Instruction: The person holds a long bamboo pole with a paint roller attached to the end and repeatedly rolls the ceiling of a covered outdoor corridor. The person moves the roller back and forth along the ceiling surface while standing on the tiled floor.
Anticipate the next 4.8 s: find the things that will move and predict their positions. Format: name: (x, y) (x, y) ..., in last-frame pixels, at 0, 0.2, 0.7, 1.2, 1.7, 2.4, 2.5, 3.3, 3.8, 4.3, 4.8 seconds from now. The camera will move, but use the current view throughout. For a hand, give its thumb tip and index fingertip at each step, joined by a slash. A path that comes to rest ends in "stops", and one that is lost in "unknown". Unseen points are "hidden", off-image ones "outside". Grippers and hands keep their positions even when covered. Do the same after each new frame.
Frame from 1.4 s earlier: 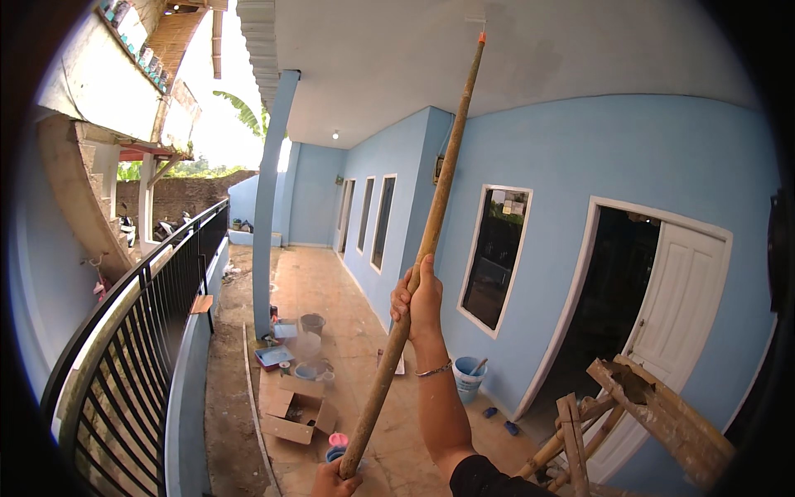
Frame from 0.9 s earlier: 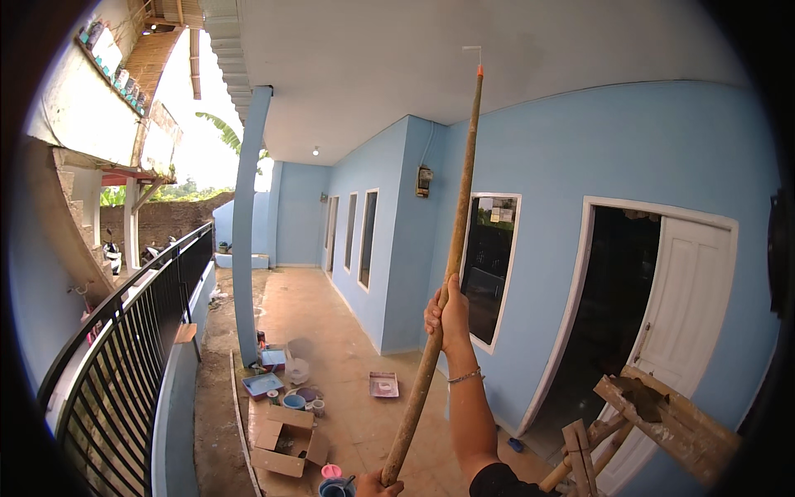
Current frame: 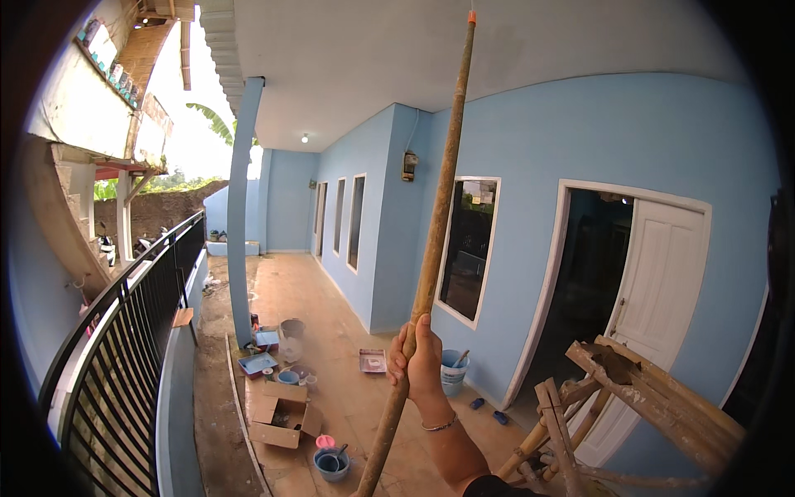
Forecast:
bamboo pole with paint roller: (432, 261) (433, 261) (435, 246) (372, 396) (378, 387) (377, 389) (378, 389) (383, 408) (383, 374) (412, 249) (445, 235)
left hand: outside outside outside/(371, 496) outside (374, 488)/(369, 493) (381, 459)/(378, 463) (384, 458)/(380, 462) (388, 485)/(384, 488) (386, 468)/(378, 463) (409, 474)/(394, 465) (435, 473)/(424, 465)
right hand: (435, 302)/(407, 327) (433, 316)/(400, 346) (434, 266)/(413, 286) (365, 425)/(363, 431) (374, 405)/(372, 411) (376, 406)/(377, 413) (376, 405)/(378, 412) (382, 426)/(384, 433) (372, 420)/(369, 422) (416, 294)/(419, 274) (452, 281)/(453, 260)

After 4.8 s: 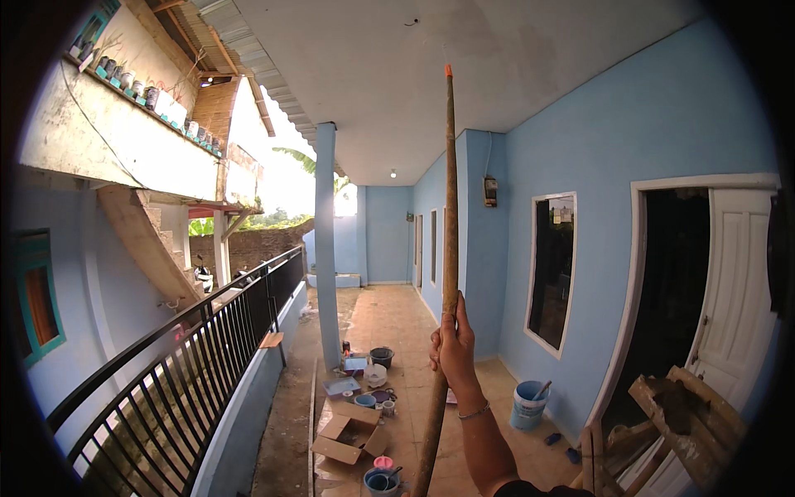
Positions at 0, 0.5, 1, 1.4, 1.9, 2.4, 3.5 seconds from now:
bamboo pole with paint roller: (451, 267) (456, 246) (467, 272) (456, 246) (451, 235) (455, 267) (446, 252)
left hand: outside (442, 464)/(432, 459) outside (447, 449)/(437, 445) (448, 394)/(442, 392) (444, 455)/(433, 449) (443, 420)/(433, 416)
right hand: (446, 315)/(457, 293) (454, 273)/(462, 256) (463, 329)/(472, 303) (447, 282)/(464, 260) (444, 265)/(456, 245) (441, 309)/(458, 284) (438, 289)/(451, 267)

